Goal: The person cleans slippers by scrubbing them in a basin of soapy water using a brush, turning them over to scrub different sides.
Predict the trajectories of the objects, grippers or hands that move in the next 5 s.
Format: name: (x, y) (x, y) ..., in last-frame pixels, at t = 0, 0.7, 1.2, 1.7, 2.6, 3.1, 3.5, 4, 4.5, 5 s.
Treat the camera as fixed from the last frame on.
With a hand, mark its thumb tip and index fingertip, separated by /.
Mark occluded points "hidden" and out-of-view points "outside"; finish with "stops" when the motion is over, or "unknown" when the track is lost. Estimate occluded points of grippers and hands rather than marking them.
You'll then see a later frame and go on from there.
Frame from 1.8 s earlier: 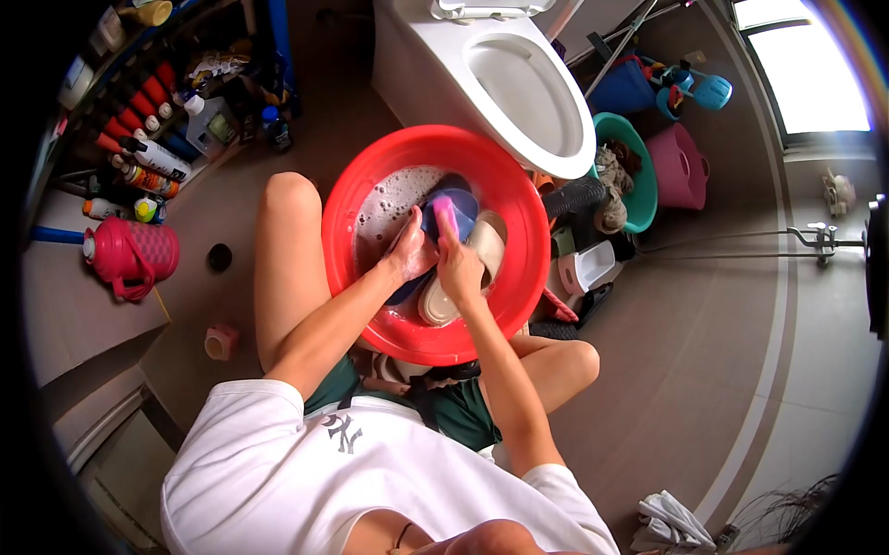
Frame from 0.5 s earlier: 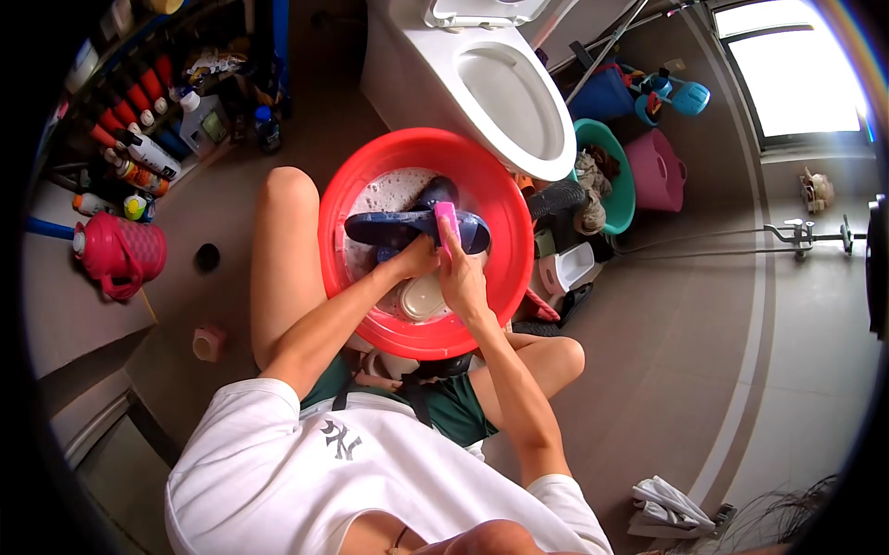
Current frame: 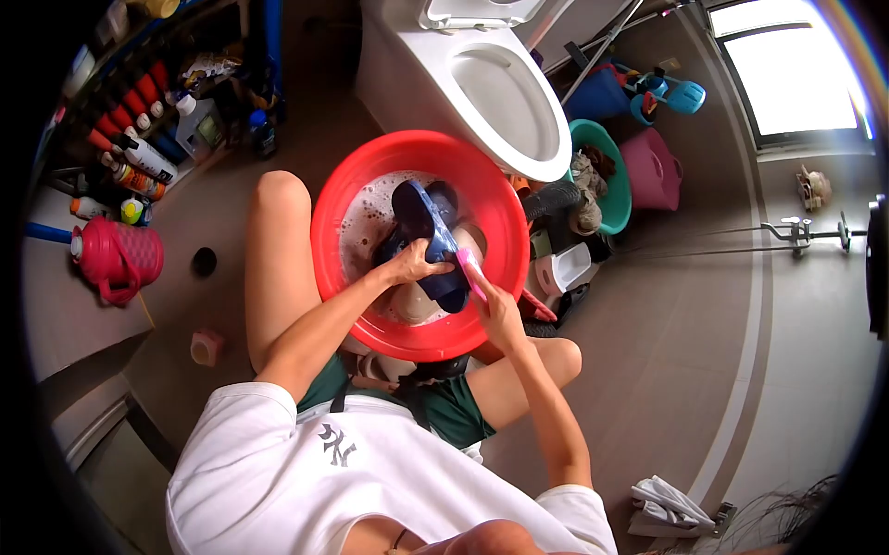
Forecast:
pink scrub brush: (469, 268) (438, 224) (456, 261) (405, 197) (457, 276) (434, 207) (437, 272) (427, 207) (495, 273) (460, 230)
dark blue slipper: (431, 243) (420, 235) (421, 238) (417, 238) (423, 241) (410, 233) (422, 248) (409, 242) (421, 247) (415, 250)
left hand: (452, 270)/(444, 261) (441, 268)/(441, 258) (442, 268)/(427, 260) (442, 267)/(431, 260) (441, 271)/(449, 247) (427, 249)/(440, 237) (418, 217)/(454, 236) (417, 218)/(443, 221) (456, 262)/(452, 251) (449, 261)/(446, 250)
right hand: (477, 299)/(474, 269) (443, 251)/(440, 219) (463, 289)/(461, 259) (413, 214)/(407, 189) (460, 304)/(460, 274) (429, 222)/(436, 194) (434, 301)/(441, 265) (427, 225)/(431, 199) (498, 292)/(502, 267) (462, 250)/(461, 224)

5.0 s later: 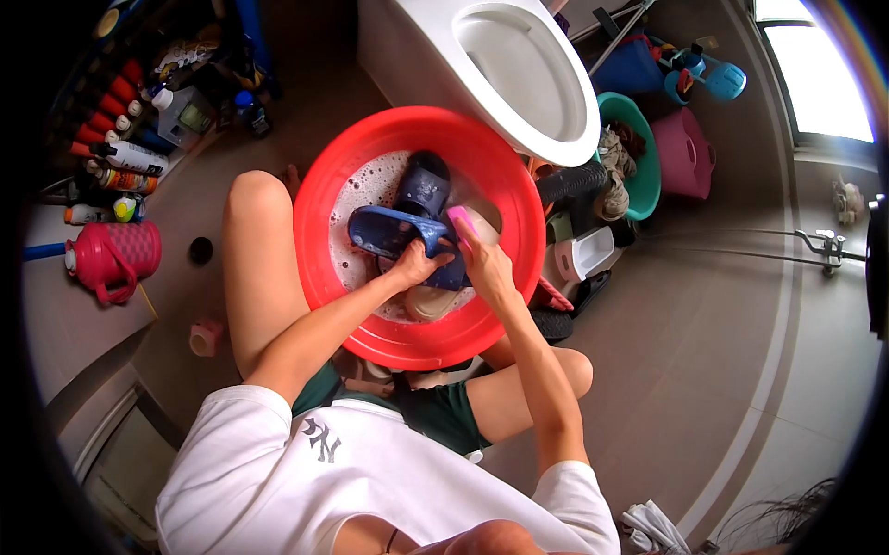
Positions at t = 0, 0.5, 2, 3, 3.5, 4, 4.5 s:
pink scrub brush: (463, 223) (503, 277) (485, 246) (510, 231) (468, 222) (415, 211) (402, 172)
dark blue slipper: (411, 243) (420, 243) (417, 243) (422, 219) (407, 207) (405, 206) (388, 207)
left hand: (450, 256)/(448, 243) (451, 257)/(452, 245) (449, 257)/(448, 249) (438, 209)/(453, 202) (400, 178)/(431, 175) (377, 177)/(429, 179) (369, 183)/(412, 178)
right hand: (464, 246)/(463, 216) (506, 304)/(508, 273) (491, 271)/(487, 240) (507, 247)/(518, 227) (468, 247)/(492, 227) (422, 243)/(426, 213) (408, 189)/(405, 166)

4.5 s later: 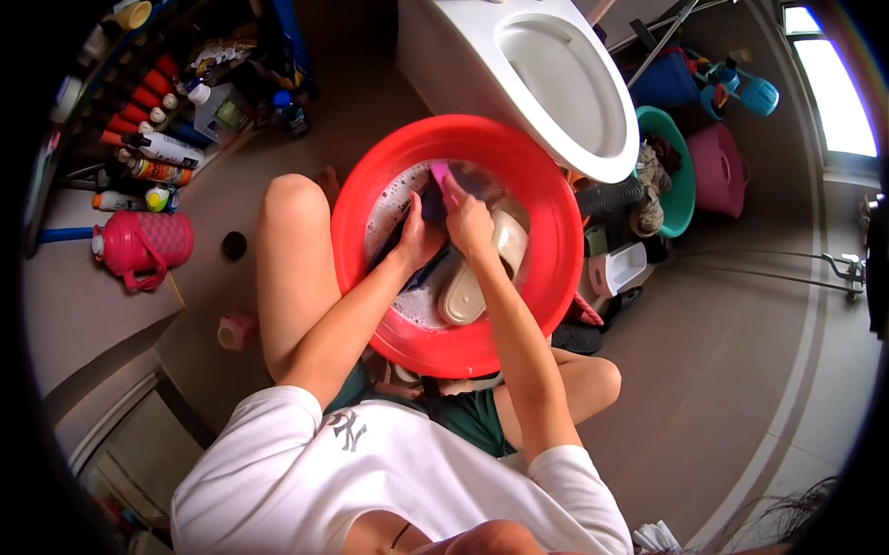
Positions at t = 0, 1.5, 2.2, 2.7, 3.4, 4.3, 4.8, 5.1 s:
pink scrub brush: (444, 180) (442, 224) (426, 216) (438, 206) (474, 192) (458, 206) (453, 238) (468, 232)
left hand: (411, 190)/(454, 187) (423, 195)/(451, 205) (402, 188)/(454, 193) (410, 188)/(446, 194) (470, 227)/(461, 222) (434, 201)/(462, 210) stops
right hand: (450, 199)/(448, 175) (449, 255)/(446, 223) (433, 245)/(428, 216) (439, 231)/(442, 204) (472, 210)/(481, 183) (455, 228)/(458, 199) (443, 269)/(452, 238) (459, 250)/(472, 224)

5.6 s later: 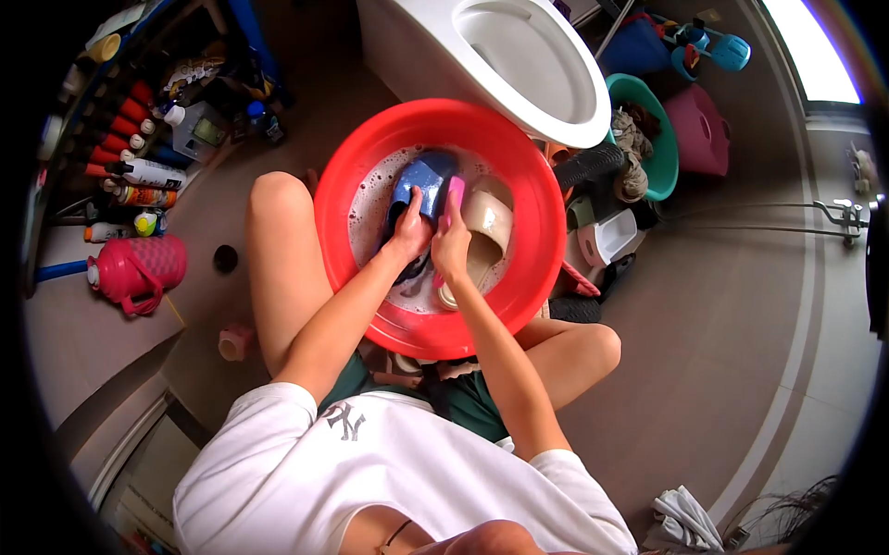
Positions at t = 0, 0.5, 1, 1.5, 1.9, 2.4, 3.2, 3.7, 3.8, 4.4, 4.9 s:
pink scrub brush: (454, 196) (440, 179) (432, 239) (493, 258) (444, 269) (407, 206) (433, 185) (427, 159) (412, 161) (443, 171) (458, 239)
dark blue slipper: (415, 204) (407, 201) (419, 208) (404, 207) (416, 228) (412, 222) (418, 222) (416, 226) (415, 226) (411, 230) (412, 221)
left hand: (415, 185)/(446, 189) (420, 187)/(435, 198) (424, 186)/(437, 195) (445, 217)/(425, 221) (405, 186)/(415, 204) (392, 192)/(412, 199) (407, 184)/(411, 210) (442, 220)/(430, 235) (442, 218)/(434, 220) (437, 204)/(424, 227) (422, 254)/(413, 245)
right hand: (447, 219)/(457, 189) (431, 205)/(437, 173) (425, 268)/(430, 235) (482, 267)/(498, 249) (438, 307)/(451, 273) (408, 240)/(411, 204) (436, 216)/(438, 178) (428, 170)/(410, 152) (420, 176)/(397, 160) (451, 187)/(446, 163) (460, 279)/(465, 244)

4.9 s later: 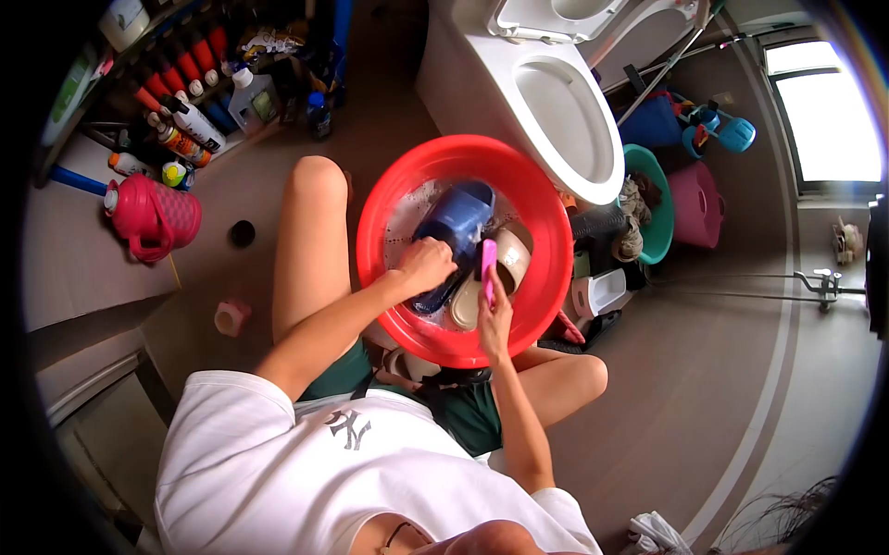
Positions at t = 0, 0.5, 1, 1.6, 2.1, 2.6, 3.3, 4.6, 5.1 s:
pink scrub brush: (488, 259) (448, 261) (480, 279) (474, 261) (469, 259) (465, 258) hidden (478, 241) (456, 280)
dark blue slipper: (449, 237) (425, 218) (467, 230) (457, 251) (453, 242) (460, 243) (462, 237) stops
left hand: (452, 268)/(444, 259) (410, 240)/(398, 199) (434, 231)/(462, 244) (439, 230)/(467, 250) (451, 237)/(469, 245) (449, 234)/(473, 247) (444, 227)/(472, 241) (446, 226)/(445, 224) (444, 224)/(467, 239)
right hand: (483, 295)/(493, 265) (440, 302)/(453, 269) (467, 318)/(488, 291) (489, 316)/(492, 286) (467, 234)/(473, 233) (466, 309)/(472, 299) (474, 234)/(478, 234) (480, 245)/(487, 239) (469, 343)/(468, 310)

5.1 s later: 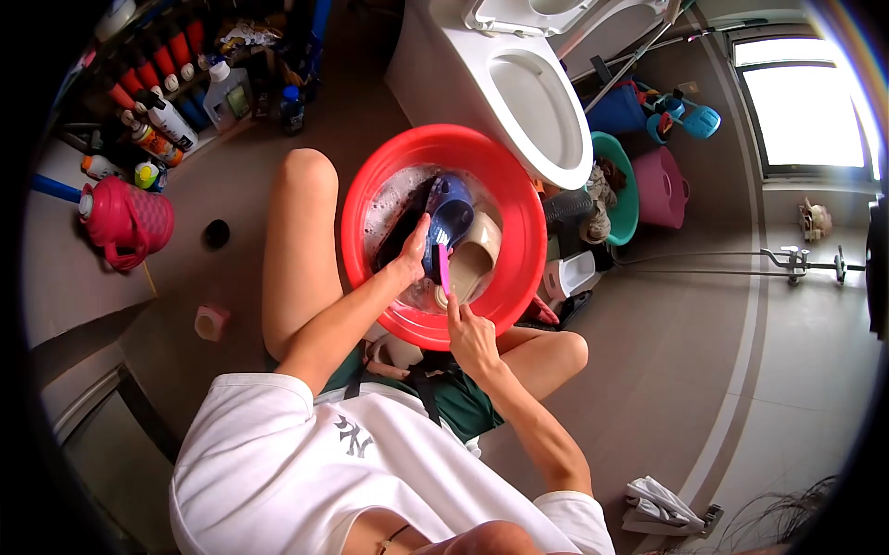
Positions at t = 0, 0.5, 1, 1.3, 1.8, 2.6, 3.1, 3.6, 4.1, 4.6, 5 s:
pink scrub brush: (442, 265) (437, 231) (439, 227) (440, 224) (459, 265) (482, 260) (450, 243) (416, 214) (501, 267) (488, 261) (478, 272)
dark blue slipper: (446, 222) (446, 220) (447, 223) (446, 222) (448, 220) (446, 206) (448, 205) (435, 208) (459, 205) (470, 216) (479, 223)
left hand: (425, 212)/(447, 226) (419, 207)/(443, 220) (429, 217)/(447, 221) (419, 214)/(445, 224) (427, 203)/(449, 209) (427, 193)/(457, 205) (423, 198)/(462, 207) (404, 202)/(442, 207) (452, 262)/(438, 200) (444, 257)/(451, 237) (446, 266)/(456, 242)
right hand: (459, 326)/(456, 294) (436, 278)/(444, 257) (465, 231)/(468, 216) (451, 274)/(447, 248) (487, 328)/(490, 295) (472, 268)/(485, 256) (456, 270)/(459, 241) (428, 235)/(430, 212) (492, 275)/(499, 262) (485, 277)/(489, 264) (471, 278)/(472, 275)

